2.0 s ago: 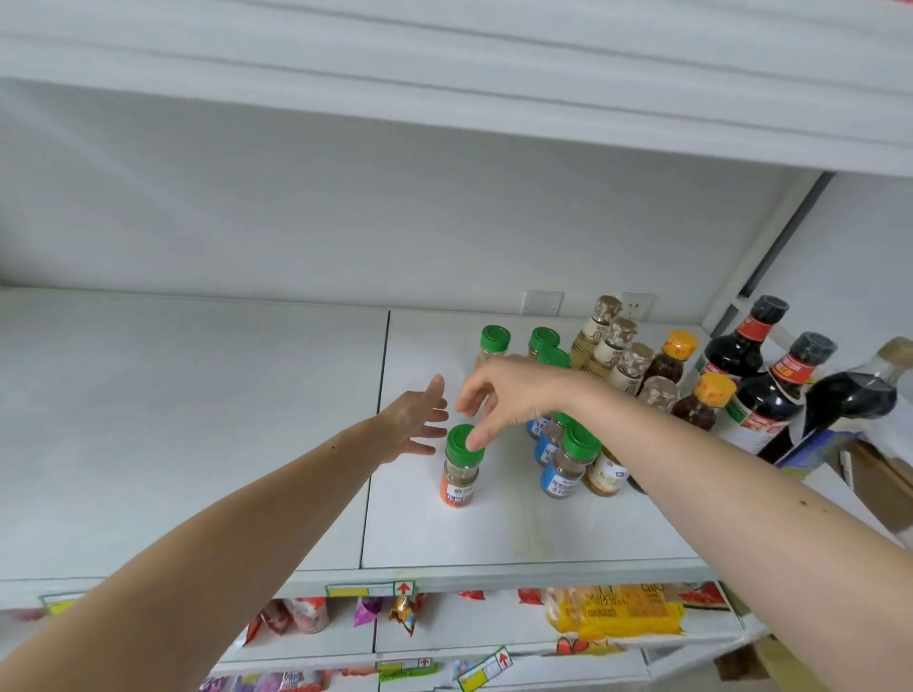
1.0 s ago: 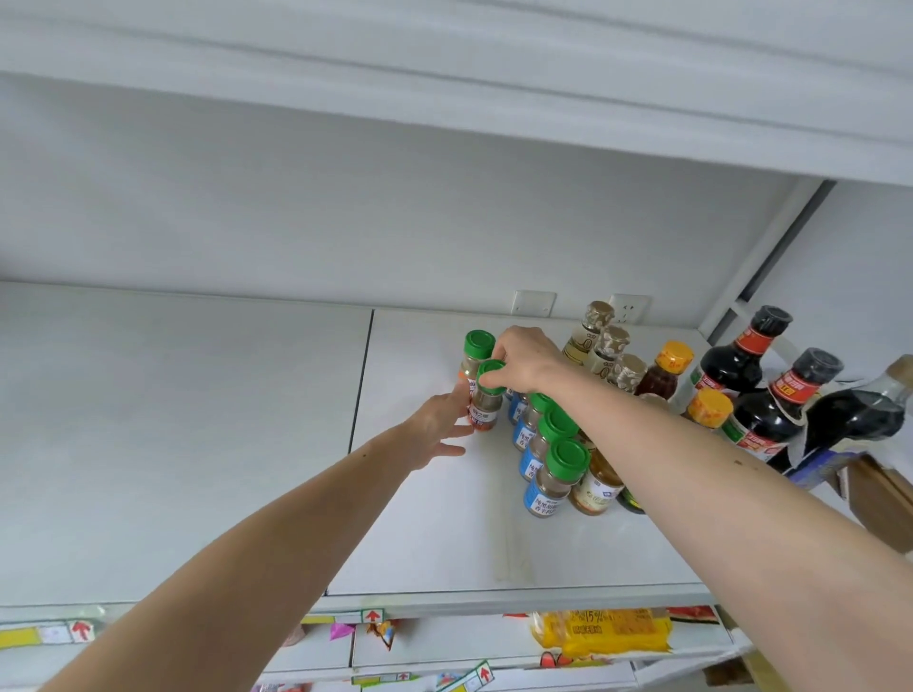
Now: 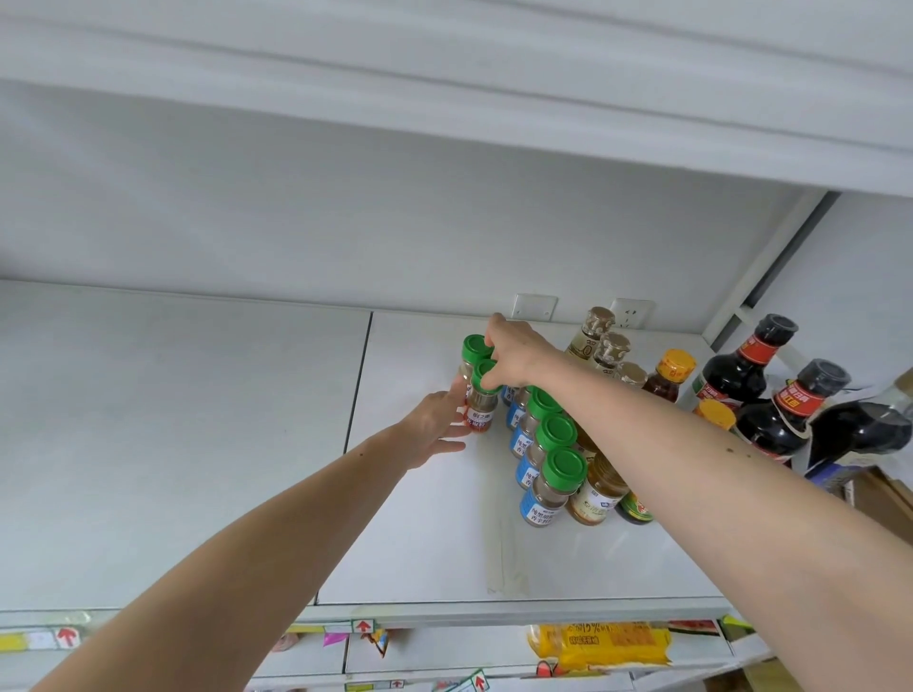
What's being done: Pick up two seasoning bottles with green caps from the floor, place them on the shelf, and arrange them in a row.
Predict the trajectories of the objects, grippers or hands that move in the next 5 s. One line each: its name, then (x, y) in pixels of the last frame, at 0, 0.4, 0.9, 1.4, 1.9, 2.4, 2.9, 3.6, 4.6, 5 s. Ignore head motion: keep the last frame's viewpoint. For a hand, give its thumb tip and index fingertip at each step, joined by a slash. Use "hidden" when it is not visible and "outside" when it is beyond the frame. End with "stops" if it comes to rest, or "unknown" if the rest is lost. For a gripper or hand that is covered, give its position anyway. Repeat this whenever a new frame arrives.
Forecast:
left hand: (463, 374)/(472, 403) (446, 362)/(448, 389) (452, 361)/(460, 385) (450, 361)/(451, 387) (453, 374)/(468, 404) (449, 377)/(457, 407) (438, 418)/(442, 425) outside/(601, 678) outside outside
right hand: (486, 387)/(491, 340) (465, 353)/(497, 346) (477, 349)/(494, 340) (468, 335)/(496, 332) (474, 382)/(495, 354) (470, 376)/(498, 346) (485, 384)/(487, 370) outside/(653, 664) outside outside

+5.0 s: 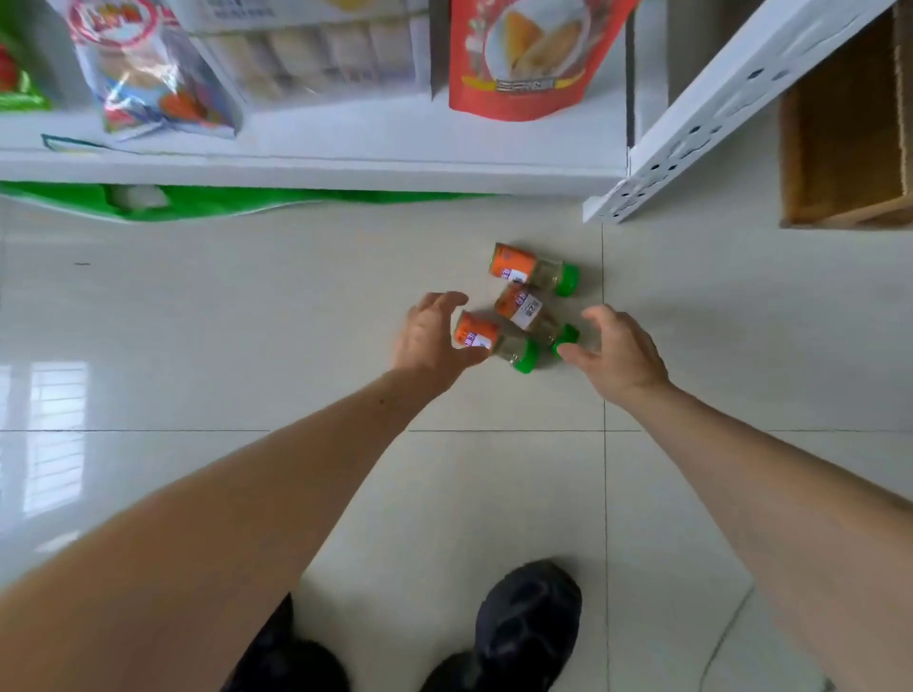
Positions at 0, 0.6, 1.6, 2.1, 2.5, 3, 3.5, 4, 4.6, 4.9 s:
right hand: (561, 345)/(583, 316) (554, 350)/(571, 331) unknown

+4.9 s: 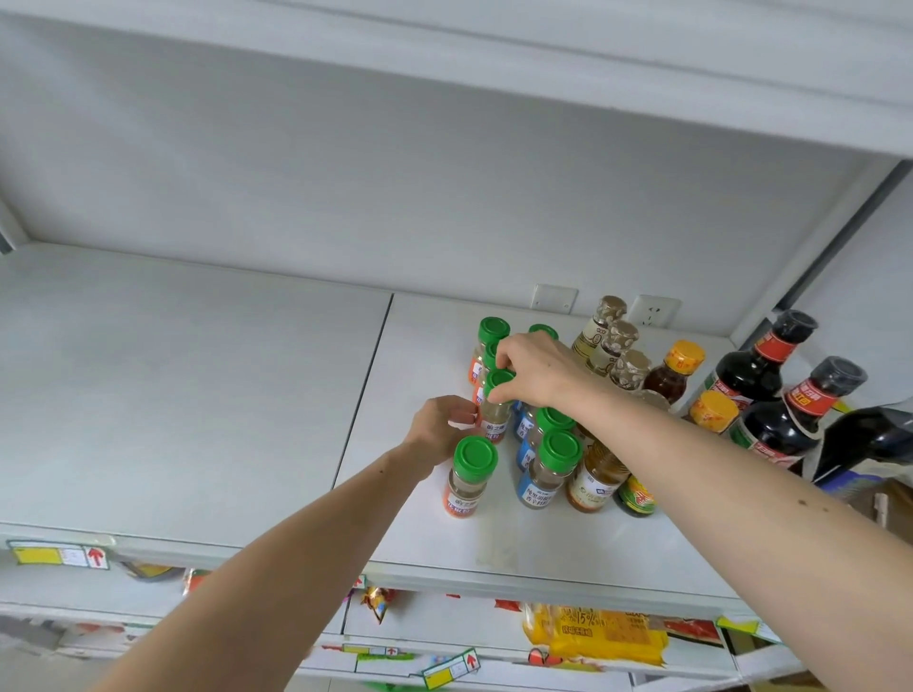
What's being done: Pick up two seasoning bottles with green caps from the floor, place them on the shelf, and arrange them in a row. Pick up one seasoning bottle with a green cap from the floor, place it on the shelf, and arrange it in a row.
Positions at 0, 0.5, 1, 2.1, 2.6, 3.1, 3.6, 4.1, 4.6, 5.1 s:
green-capped seasoning bottle with orange label: (496, 407) (493, 400) (493, 403) (496, 387) stops
green-capped seasoning bottle with orange label: (468, 477) (468, 477) (468, 477) (496, 439) (497, 435) stops
left hand: (483, 432)/(476, 416) (484, 417)/(475, 405) (474, 420)/(460, 410) (469, 445)/(466, 440) (492, 455)/(484, 441) (490, 453)/(482, 439) (469, 451)/(463, 440) (542, 565)/(523, 536) outside outside
right hand: (490, 401)/(509, 374) (491, 391)/(510, 373) (474, 388)/(492, 365) (488, 430)/(499, 412) (494, 424)/(522, 404) (494, 423)/(521, 403) (504, 404)/(540, 399) (666, 579)/(670, 556) outside outside

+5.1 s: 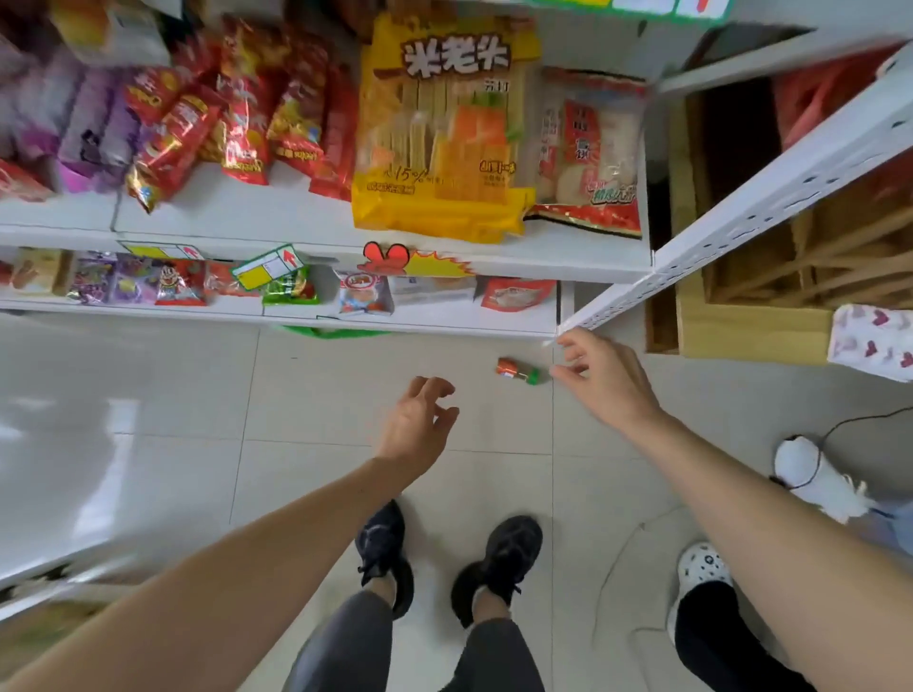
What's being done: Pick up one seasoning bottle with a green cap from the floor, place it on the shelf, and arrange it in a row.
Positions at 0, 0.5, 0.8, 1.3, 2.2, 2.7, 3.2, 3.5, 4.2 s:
green-capped seasoning bottle with orange label: (518, 371) (518, 371) (516, 374) (516, 374) (455, 341) (204, 158) hidden hidden outside
left hand: (450, 406)/(450, 391) (495, 387)/(492, 383) (498, 380)/(489, 363) (496, 382)/(494, 368) (408, 370)/(400, 354) (149, 247)/(122, 174) outside outside outside
right hand: (554, 369)/(559, 344) (526, 395)/(534, 375) (525, 390)/(530, 368) (529, 387)/(530, 372) (487, 353)/(480, 312) (228, 168)/(228, 47) unknown

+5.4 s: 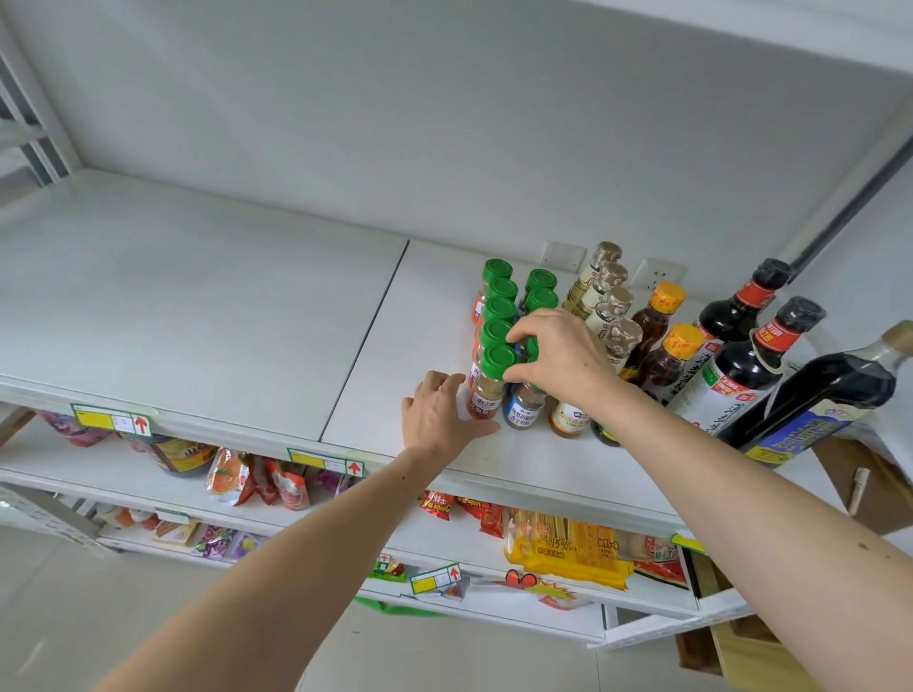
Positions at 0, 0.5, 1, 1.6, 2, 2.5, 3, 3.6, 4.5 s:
left hand: (496, 422)/(465, 377) (499, 424)/(476, 367) (500, 421)/(467, 358) (492, 427)/(461, 356) (490, 427)/(463, 357) (495, 389)/(464, 326) (560, 325)/(541, 268) (635, 299)/(625, 286) (633, 300)/(625, 286)
right hand: (500, 375)/(507, 337) (524, 372)/(525, 329) (524, 372)/(527, 329) (523, 371)/(527, 327) (522, 371)/(526, 327) (543, 358)/(545, 313) (655, 288)/(658, 265) (653, 290)/(657, 269) (655, 290)/(668, 288)

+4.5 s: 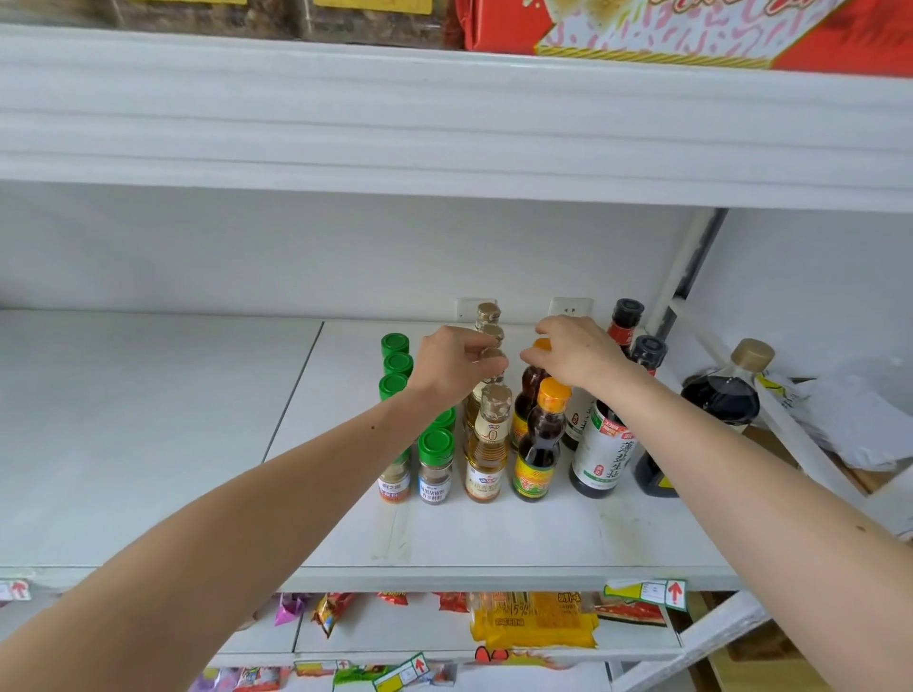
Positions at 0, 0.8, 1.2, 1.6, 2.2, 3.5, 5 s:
left hand: (504, 362)/(498, 348) (511, 400)/(508, 380) (503, 389)/(494, 376) (413, 383)/(410, 363) (401, 446)/(398, 418) (383, 394)/(377, 380) (402, 327)/(392, 334)
right hand: (524, 348)/(542, 341) (538, 411)/(554, 392) (530, 391)/(551, 368) (441, 402)/(436, 371) (439, 461)/(429, 431) (429, 385)/(435, 369) (445, 326)/(436, 329)

